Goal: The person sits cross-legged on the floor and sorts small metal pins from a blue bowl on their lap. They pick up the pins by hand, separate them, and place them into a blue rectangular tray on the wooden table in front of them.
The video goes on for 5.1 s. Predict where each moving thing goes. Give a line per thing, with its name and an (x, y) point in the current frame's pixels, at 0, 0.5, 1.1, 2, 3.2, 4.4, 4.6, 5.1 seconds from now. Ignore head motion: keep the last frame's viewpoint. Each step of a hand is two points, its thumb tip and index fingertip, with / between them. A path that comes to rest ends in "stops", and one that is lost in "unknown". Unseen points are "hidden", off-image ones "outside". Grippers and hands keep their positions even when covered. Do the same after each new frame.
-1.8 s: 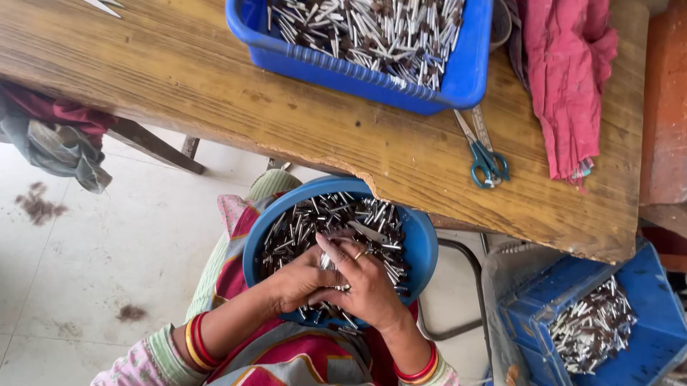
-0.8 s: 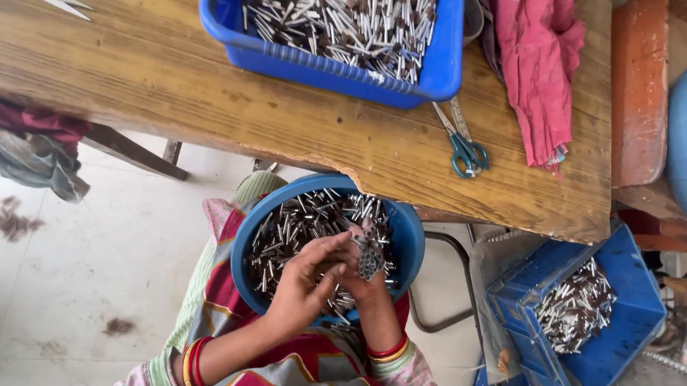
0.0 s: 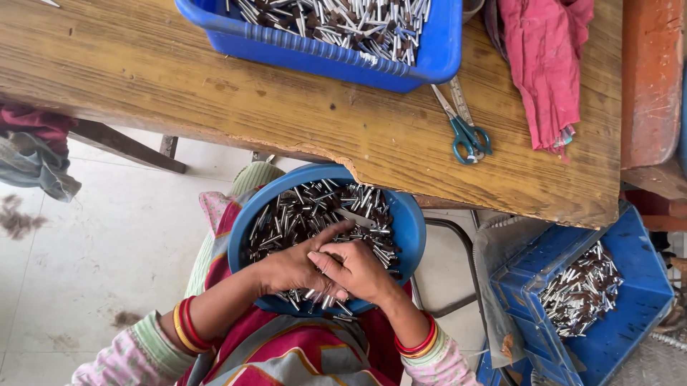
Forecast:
first bundle of metal pins with brown bristles: (322, 285) (312, 251) (308, 248) (320, 251) (316, 272) (314, 267) (306, 253) (311, 251)
gray metal comb: (354, 218) (331, 221) hidden hidden (342, 221) (334, 231) (317, 253) (327, 258)
left hand: (341, 296)/(352, 227) (315, 228)/(324, 222) (310, 222)/(314, 217) (322, 233)/(335, 238) (325, 268)/(329, 238) (334, 282)/(326, 200) (324, 267)/(302, 193) (331, 262)/(304, 189)
right hand: (313, 257)/(318, 259) (345, 236)/(341, 215) (327, 245)/(333, 230) (302, 276)/(310, 225) (294, 297)/(296, 236) (340, 235)/(334, 230) (340, 241)/(332, 235) (347, 243)/(343, 237)

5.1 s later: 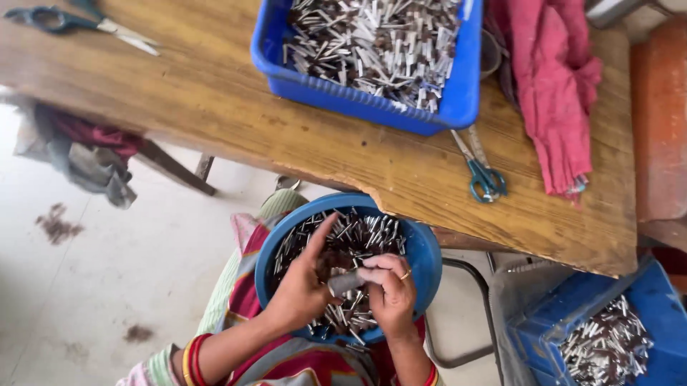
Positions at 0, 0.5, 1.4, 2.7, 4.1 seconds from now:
first bundle of metal pins with brown bristles: (336, 272) (334, 271) (335, 297) (336, 273) (343, 272)
gray metal comb: (348, 282) (351, 282) (369, 267) (357, 274) (354, 272)
left hand: (354, 284)/(333, 215) (349, 281)/(331, 215) (336, 284)/(344, 271) (346, 283)/(330, 215) (358, 294)/(345, 217)
right hand: (368, 268)/(365, 262) (368, 265)/(361, 258) (322, 326)/(337, 256) (369, 267)/(363, 264) (376, 264)/(373, 259)

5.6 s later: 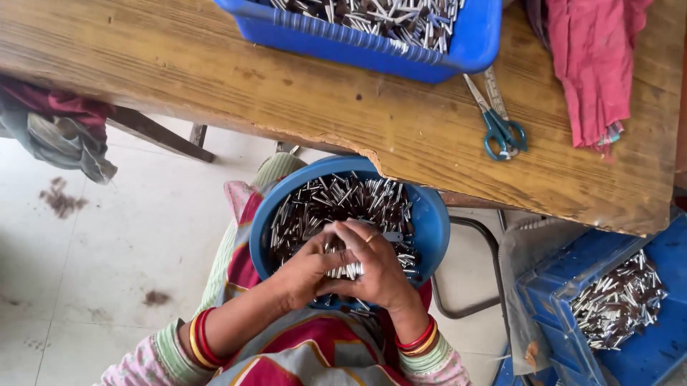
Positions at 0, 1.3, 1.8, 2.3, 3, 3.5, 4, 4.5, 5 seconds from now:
first bundle of metal pins with brown bristles: (342, 264) (318, 289) (317, 253) (338, 270) (335, 249) (332, 248) (348, 280) (328, 279) (317, 252)
gray metal comb: (370, 237) (370, 237) (355, 220) (352, 233) (347, 252) (355, 263) (325, 242) (325, 242) (355, 221)
left hand: (353, 253)/(355, 232) (339, 284)/(353, 251) (328, 238)/(328, 204) (356, 291)/(350, 203) (354, 265)/(330, 189) (345, 260)/(329, 190) (348, 263)/(356, 244) (343, 273)/(351, 256) (330, 245)/(331, 207)
right hand: (322, 291)/(332, 225) (299, 313)/(295, 261) (372, 232)/(368, 222) (366, 236)/(358, 229) (373, 242)/(365, 237) (375, 244)/(369, 238) (336, 297)/(329, 254) (311, 300)/(311, 245) (366, 237)/(364, 229)

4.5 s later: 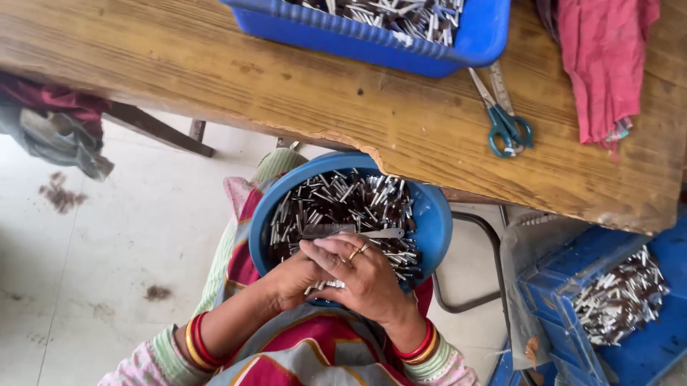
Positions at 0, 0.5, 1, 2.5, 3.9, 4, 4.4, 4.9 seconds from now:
first bundle of metal pins with brown bristles: (325, 280) (314, 253) (335, 264) (330, 253) (370, 235) (374, 235) (331, 276) (316, 261)
gray metal comb: (350, 232) (352, 221) (347, 236) (342, 274) (332, 240) (332, 240) (332, 240) (342, 240)
left hand: (340, 273)/(349, 257) (327, 245)/(328, 208) (351, 280)/(338, 197) (351, 253)/(356, 238) (346, 284)/(366, 255) (308, 262)/(340, 240) (349, 276)/(354, 254) (327, 254)/(332, 226)
right hand: (308, 301)/(308, 245) (364, 237)/(361, 229) (365, 234)/(356, 227) (345, 247)/(341, 232) (390, 211)/(388, 224) (391, 218)/(389, 227) (335, 263)/(346, 255) (348, 250)/(342, 236)

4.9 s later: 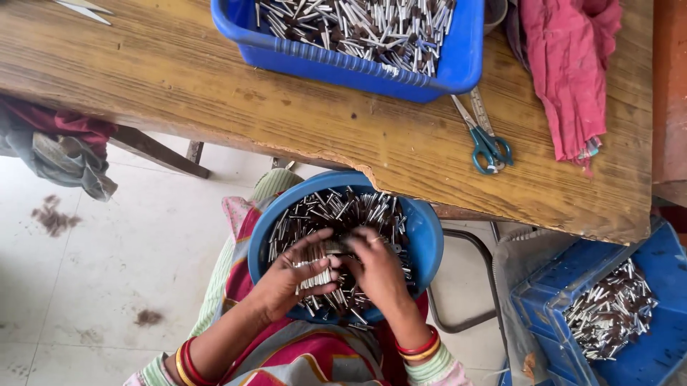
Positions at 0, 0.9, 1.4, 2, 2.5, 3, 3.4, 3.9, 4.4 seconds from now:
first bundle of metal pins with brown bristles: (313, 269) (325, 267) (327, 265) (334, 263) (328, 307) hidden hidden hidden hidden
gray metal comb: (339, 247) (328, 243) (333, 243) (337, 236) (350, 222) (360, 211) (367, 204) (353, 228) hidden
left hand: (325, 262)/(329, 234) (341, 278)/(324, 201) (350, 279)/(333, 201) (355, 277)/(335, 194) (346, 296)/(346, 282) (476, 267)/(486, 204) (287, 245)/(316, 206) (335, 255)/(331, 230) (331, 216)/(349, 231)
right hand: (344, 257)/(339, 243) (350, 254)/(342, 247) (350, 239)/(342, 232) (352, 236)/(347, 227) (283, 324)/(284, 264) (161, 299)/(167, 270) (360, 214)/(363, 199) (364, 227)/(365, 206) (353, 240)/(352, 228)

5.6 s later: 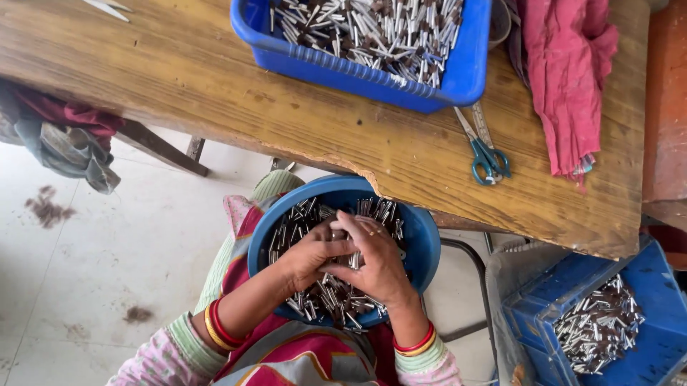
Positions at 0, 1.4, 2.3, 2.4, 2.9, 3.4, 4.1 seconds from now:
second bundle of metal pins with brown bristles: (343, 250) (340, 257) (371, 247) (370, 243) (355, 263) (331, 255) (333, 275)
left hand: (354, 244)/(359, 225) (344, 274)/(340, 208) (321, 266)/(339, 230) (362, 295)/(375, 285) (341, 276)/(345, 205) (350, 275)/(331, 212) (344, 259)/(344, 245)
right hand: (328, 268)/(341, 211) (333, 262)/(328, 240) (389, 227)/(387, 240) (389, 223)/(385, 234) (366, 243)/(369, 254) (360, 279)/(340, 260) (313, 303)/(329, 220)

